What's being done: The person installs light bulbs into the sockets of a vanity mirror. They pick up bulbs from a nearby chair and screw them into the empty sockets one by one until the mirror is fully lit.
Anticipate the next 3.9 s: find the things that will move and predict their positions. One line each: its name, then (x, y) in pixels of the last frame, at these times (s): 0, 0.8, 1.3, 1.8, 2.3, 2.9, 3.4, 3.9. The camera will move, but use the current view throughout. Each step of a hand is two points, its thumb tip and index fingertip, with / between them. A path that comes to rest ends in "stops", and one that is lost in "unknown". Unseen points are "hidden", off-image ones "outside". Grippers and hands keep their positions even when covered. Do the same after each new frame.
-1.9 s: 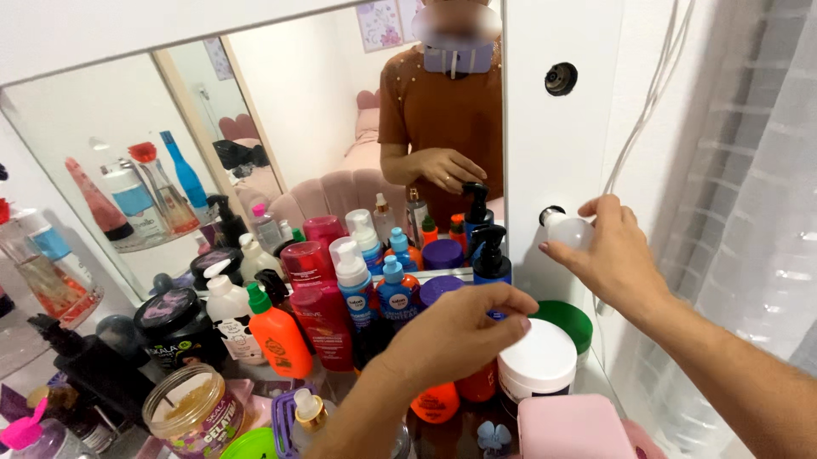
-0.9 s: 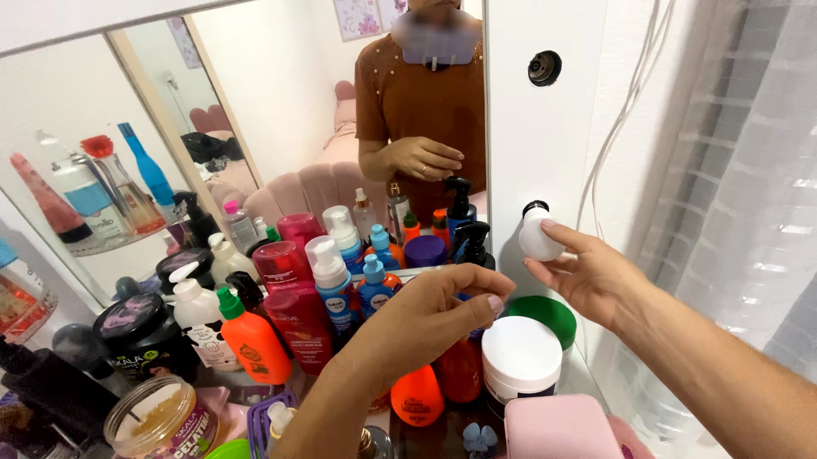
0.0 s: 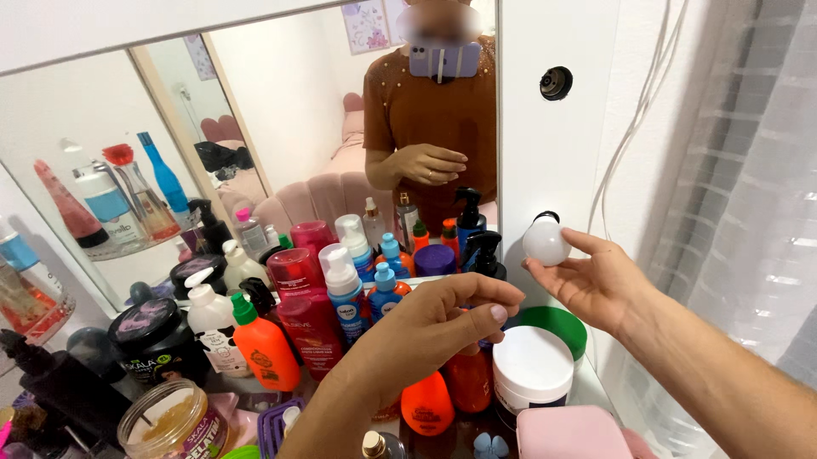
white LED light bulb: (545, 240) (555, 240) (563, 230) (558, 236) (557, 238) (549, 241) (562, 233) (556, 237)
right hand: (567, 229)/(541, 260) (564, 230)/(559, 253) (541, 237)/(589, 223) (557, 223)/(560, 251) (555, 228)/(557, 243) (550, 231)/(548, 246) (538, 253)/(591, 212) (538, 261)/(579, 223)

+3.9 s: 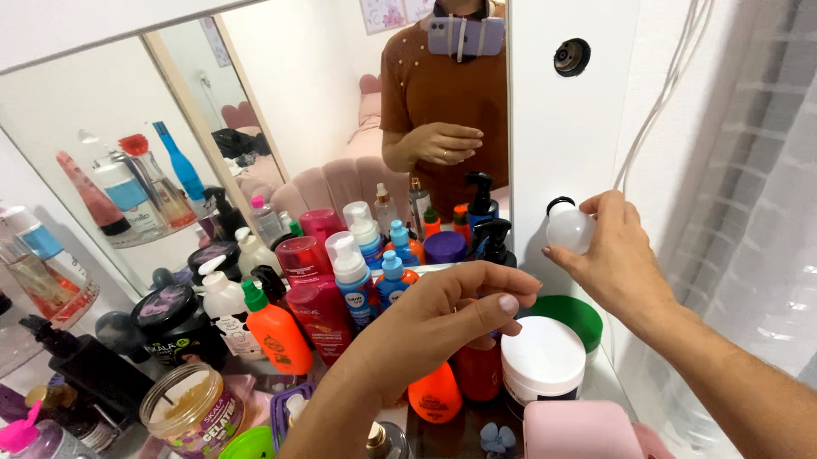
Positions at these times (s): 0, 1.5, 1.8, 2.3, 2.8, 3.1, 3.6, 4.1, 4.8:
right hand: (548, 251)/(593, 210) (576, 213)/(569, 227) (582, 212)/(572, 230) (572, 218)/(571, 227) (548, 231)/(606, 213) (559, 215)/(599, 220) (568, 215)/(582, 233) (558, 236)/(610, 224) (564, 258)/(578, 205)

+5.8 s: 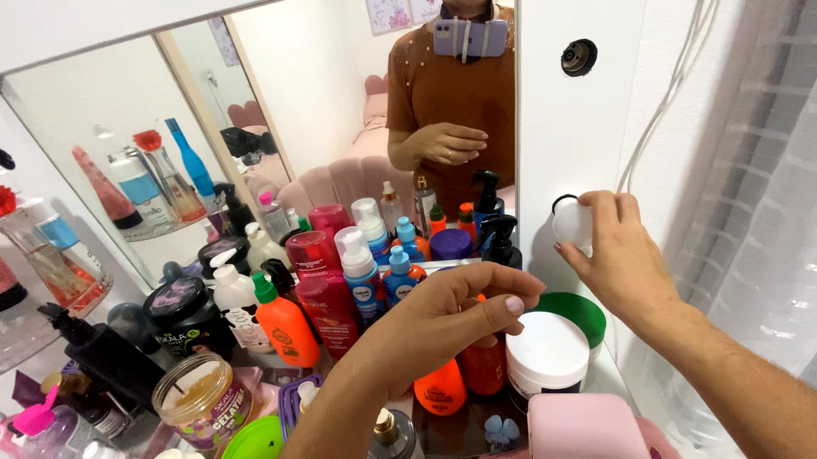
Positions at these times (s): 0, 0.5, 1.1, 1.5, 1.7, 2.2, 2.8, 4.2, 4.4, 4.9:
right hand: (561, 249)/(589, 204) (567, 216)/(605, 224) (570, 260)/(563, 206) (563, 252)/(588, 206) (558, 242)/(600, 203) (562, 253)/(563, 209) (558, 248)/(564, 197) (561, 229)/(583, 197) (556, 229)/(587, 190) (557, 237)/(571, 203)

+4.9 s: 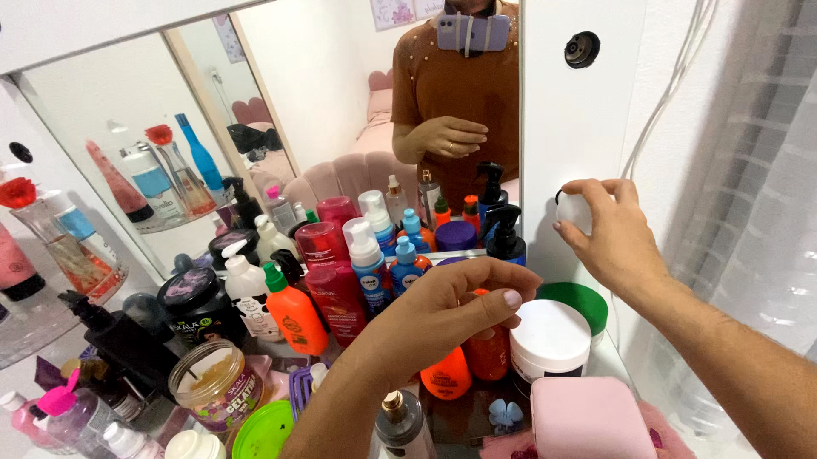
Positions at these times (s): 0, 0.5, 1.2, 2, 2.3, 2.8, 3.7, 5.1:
right hand: (559, 226)/(573, 193) (558, 218)/(591, 188) (562, 211)/(595, 192) (557, 213)/(594, 195) (557, 211)/(591, 195) (552, 226)/(578, 182) (556, 230)/(574, 186) (563, 230)/(599, 176)

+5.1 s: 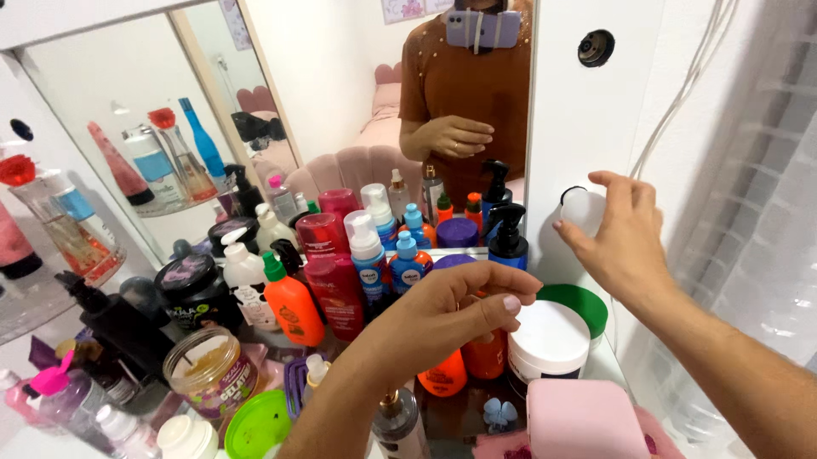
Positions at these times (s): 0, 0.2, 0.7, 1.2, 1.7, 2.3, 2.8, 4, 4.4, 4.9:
white LED light bulb: (582, 210) (585, 209) (632, 221) stops
left hand: (518, 302)/(534, 292) (521, 300)/(538, 288) (471, 383)/(480, 327) outside outside outside outside unknown
right hand: (560, 230)/(599, 178) (565, 227)/(595, 178) (488, 292)/(487, 249) outside outside outside outside outside outside outside

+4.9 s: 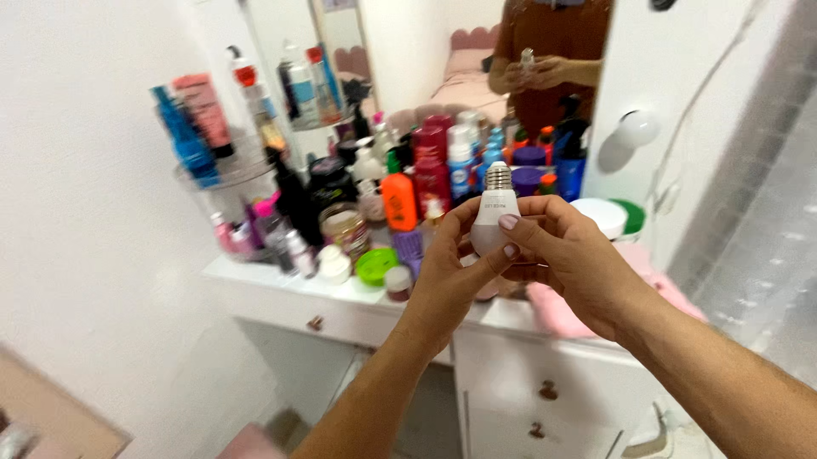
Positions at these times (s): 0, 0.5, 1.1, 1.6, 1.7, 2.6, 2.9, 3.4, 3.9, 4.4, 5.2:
white LED light bulb: (497, 214) (605, 153) (581, 124) (550, 115) (550, 114) (592, 99) (593, 94) (586, 87) (687, 15) (647, 34) (638, 21)
left hand: (512, 248)/(489, 204) (612, 188)/(584, 150) (593, 154)/(572, 123) (555, 145)/(552, 112) (557, 142)/(553, 108) (594, 130)/(586, 98) (595, 127)/(582, 93) (588, 114)/(580, 92) (591, 128)/(600, 114) (580, 143)/(593, 136) (574, 137)/(586, 128)
right hand: (509, 217)/(504, 218) (608, 158)/(593, 165) (587, 133)/(579, 137) (556, 124)/(561, 125) (558, 123)/(564, 123) (590, 111)/(600, 105) (591, 108)/(600, 102) (596, 96)/(596, 93) (670, 43)/outside (631, 59)/(675, 6) (628, 51)/outside

